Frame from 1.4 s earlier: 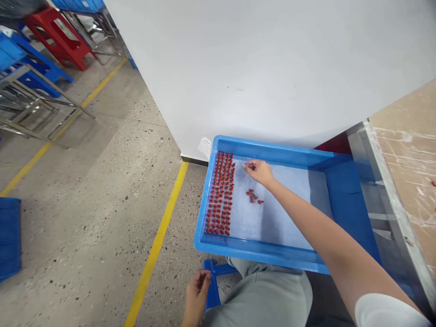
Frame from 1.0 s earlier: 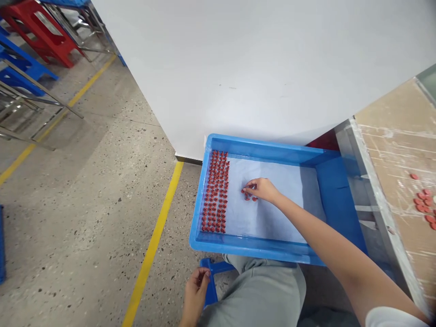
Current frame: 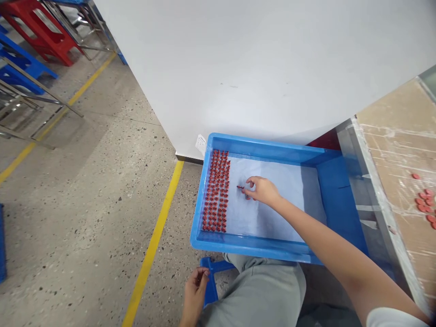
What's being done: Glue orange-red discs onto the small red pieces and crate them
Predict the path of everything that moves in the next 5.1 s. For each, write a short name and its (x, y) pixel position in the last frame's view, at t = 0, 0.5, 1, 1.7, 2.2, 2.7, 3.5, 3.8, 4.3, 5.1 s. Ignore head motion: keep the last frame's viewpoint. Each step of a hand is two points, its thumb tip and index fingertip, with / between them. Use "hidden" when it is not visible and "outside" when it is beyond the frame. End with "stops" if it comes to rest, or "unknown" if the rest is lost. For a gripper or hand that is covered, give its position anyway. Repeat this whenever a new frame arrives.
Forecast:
small red piece on disc: (240, 187) (239, 187) (245, 174) (240, 168) (232, 159) (229, 158) (229, 158) (229, 158) (229, 158) hidden
small red piece on disc: hidden hidden hidden hidden hidden (244, 190) (239, 163) (237, 162) (236, 156) (233, 154)
left hand: (207, 272)/(210, 272) (208, 272)/(211, 273) (208, 271)/(210, 272) (194, 222)/(190, 210) (203, 207)/(197, 192) stops
right hand: (245, 190)/(246, 184) (240, 188)/(240, 188) (246, 175)/(245, 175) (240, 169)/(241, 166) (233, 160)/(232, 157) (244, 194)/(244, 191) (242, 167)/(240, 159) (237, 164)/(238, 160) (236, 158)/(237, 154) (234, 156)/(232, 153)

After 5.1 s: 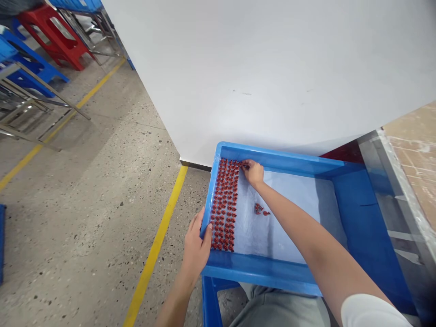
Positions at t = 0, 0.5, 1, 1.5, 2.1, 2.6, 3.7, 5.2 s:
small red piece on disc: (266, 213) (266, 213) (266, 215) (264, 212) (261, 218) (242, 240) (236, 249) (236, 249)
small red piece on disc: hidden hidden hidden hidden hidden (256, 210) (257, 208) (236, 241)
right hand: (242, 166)/(241, 162) (259, 199)/(261, 198) (265, 219)/(264, 218) (262, 214)/(260, 211) (263, 222)/(261, 214) (244, 243)/(240, 238) (255, 213)/(255, 211) (248, 230)/(245, 224)

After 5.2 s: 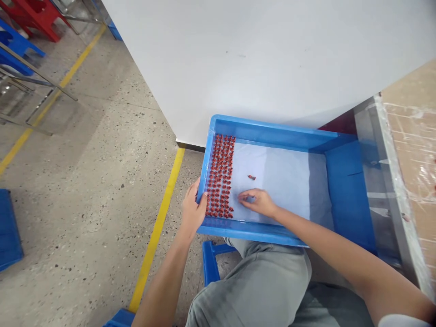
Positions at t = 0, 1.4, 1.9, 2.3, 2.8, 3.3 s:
small red piece on disc: (251, 177) (240, 192) (236, 198) (234, 201) stops
right hand: (242, 199)/(240, 194) (238, 195)/(238, 190) (238, 201)/(233, 197) (235, 205)/(231, 202) stops

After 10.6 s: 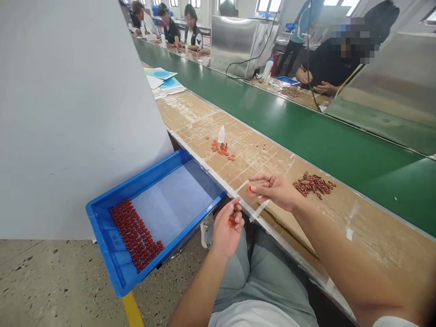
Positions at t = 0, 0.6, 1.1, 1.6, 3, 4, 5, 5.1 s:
orange-red disc: (250, 190) (293, 231) (296, 234) (291, 230) (342, 253) hidden (338, 255) (338, 255)
small red piece: hidden hidden hidden (320, 193) (353, 251) (350, 252) stops
left hand: (233, 206)/(237, 200) (291, 232)/(290, 225) (292, 233)/(293, 229) (289, 231)/(287, 224) (344, 256)/(342, 253) (345, 260)/(338, 257) (342, 262)/(338, 257) (342, 262)/(338, 257)
right hand: (252, 187)/(248, 179) (298, 230)/(287, 216) (331, 197)/(331, 197) (320, 196)/(320, 194) (354, 257)/(350, 247) (355, 263)/(348, 248) stops

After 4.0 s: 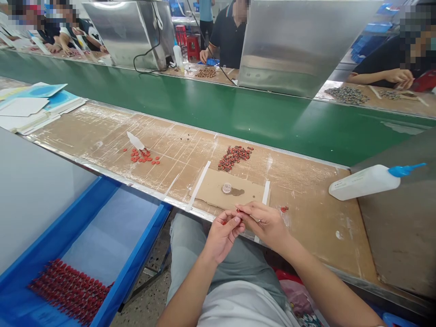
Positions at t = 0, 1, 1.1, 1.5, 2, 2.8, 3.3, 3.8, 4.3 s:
orange-red disc: hidden (239, 214) (239, 214) (239, 214) (238, 214) (230, 224) (241, 258) (241, 258) hidden
orange-red disc: hidden hidden hidden hidden hidden hidden hidden (228, 219) (233, 226)
left hand: (239, 218)/(238, 216) (240, 219)/(240, 216) (240, 219)/(240, 216) (239, 219)/(239, 217) (238, 218)/(238, 215) (229, 227)/(232, 208) (232, 224)/(230, 207) (229, 223)/(229, 215) (234, 231)/(236, 226)

